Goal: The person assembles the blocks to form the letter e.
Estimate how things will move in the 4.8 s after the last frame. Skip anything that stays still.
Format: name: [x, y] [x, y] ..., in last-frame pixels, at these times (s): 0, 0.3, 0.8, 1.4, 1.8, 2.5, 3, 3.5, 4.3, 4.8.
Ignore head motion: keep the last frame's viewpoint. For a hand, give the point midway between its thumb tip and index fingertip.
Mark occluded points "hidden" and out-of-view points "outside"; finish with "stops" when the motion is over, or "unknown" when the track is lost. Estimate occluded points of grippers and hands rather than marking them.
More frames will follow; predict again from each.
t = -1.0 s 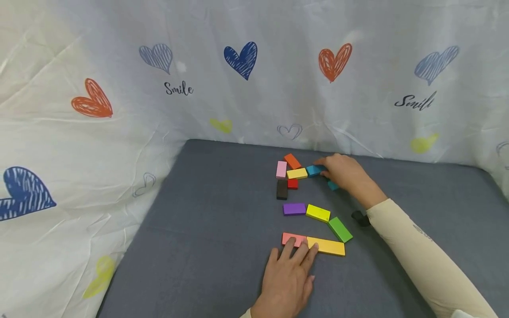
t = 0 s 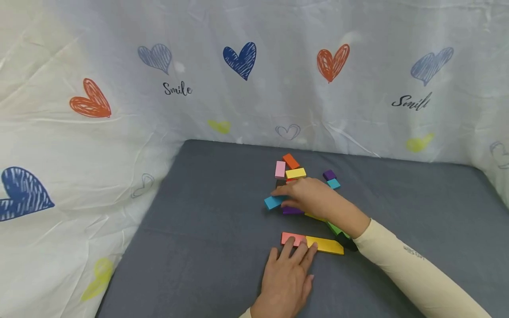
blue rectangular block: [274, 201] [270, 210] [268, 215] [271, 215] stops
right hand: [277, 203] [271, 211] [269, 216] [272, 216] [272, 216] [273, 215] [277, 205] [296, 190] [323, 196] [337, 235]

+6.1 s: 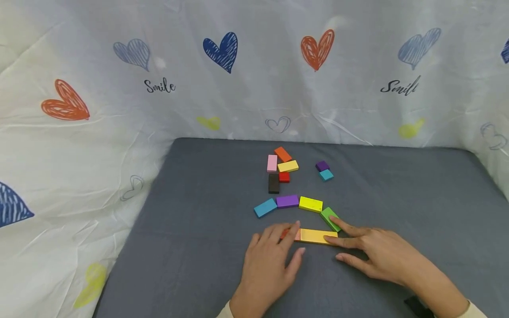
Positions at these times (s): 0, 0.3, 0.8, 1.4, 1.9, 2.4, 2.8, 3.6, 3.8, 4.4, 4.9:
black rectangular block: [274, 183] [274, 183] [274, 183] [264, 181] [244, 209] [245, 215] [247, 219] [248, 221] [247, 224] [251, 233] [255, 234]
left hand: [300, 238] [269, 214] [271, 180] [265, 183] [244, 210] [246, 217] [248, 221] [249, 224] [247, 226] [251, 235] [253, 235]

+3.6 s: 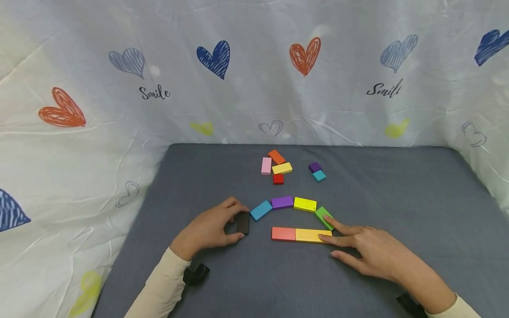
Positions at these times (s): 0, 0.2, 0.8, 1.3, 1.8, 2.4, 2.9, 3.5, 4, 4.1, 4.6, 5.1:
black rectangular block: [243, 223] [242, 225] [247, 233] [251, 234] [254, 232] stops
left hand: [244, 225] [242, 227] [247, 235] [249, 236] [250, 234] [251, 235] [258, 195] [281, 179] [279, 182] stops

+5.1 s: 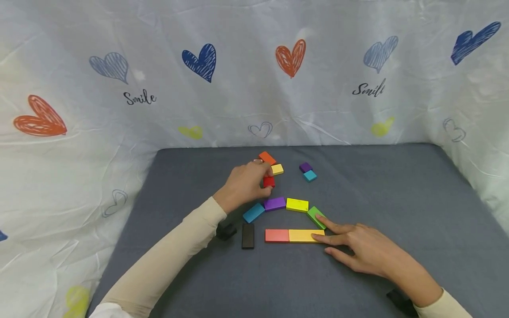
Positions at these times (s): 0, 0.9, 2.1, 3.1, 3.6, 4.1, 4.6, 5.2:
small red square block: [269, 182] [263, 226] [260, 234] stops
left hand: [268, 184] [264, 230] [260, 237] [261, 235] [260, 237] [261, 238] [262, 225] [254, 184]

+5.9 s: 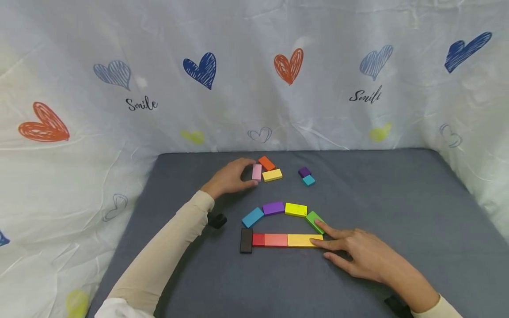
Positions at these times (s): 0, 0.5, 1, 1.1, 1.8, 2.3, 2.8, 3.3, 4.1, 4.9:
light pink rectangular block: [257, 172] [257, 173] [257, 173] [257, 173] [253, 172] [246, 194] [235, 264] [246, 267] stops
left hand: [253, 174] [257, 173] [257, 174] [257, 174] [253, 172] [245, 199] [239, 267] [248, 273] [252, 274] [253, 274]

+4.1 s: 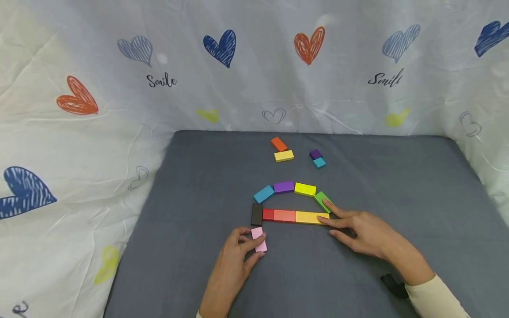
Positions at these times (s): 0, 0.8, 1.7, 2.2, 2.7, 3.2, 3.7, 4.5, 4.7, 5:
left hand: [263, 246] [264, 247] [250, 223] [257, 177] [272, 160] [278, 157] stops

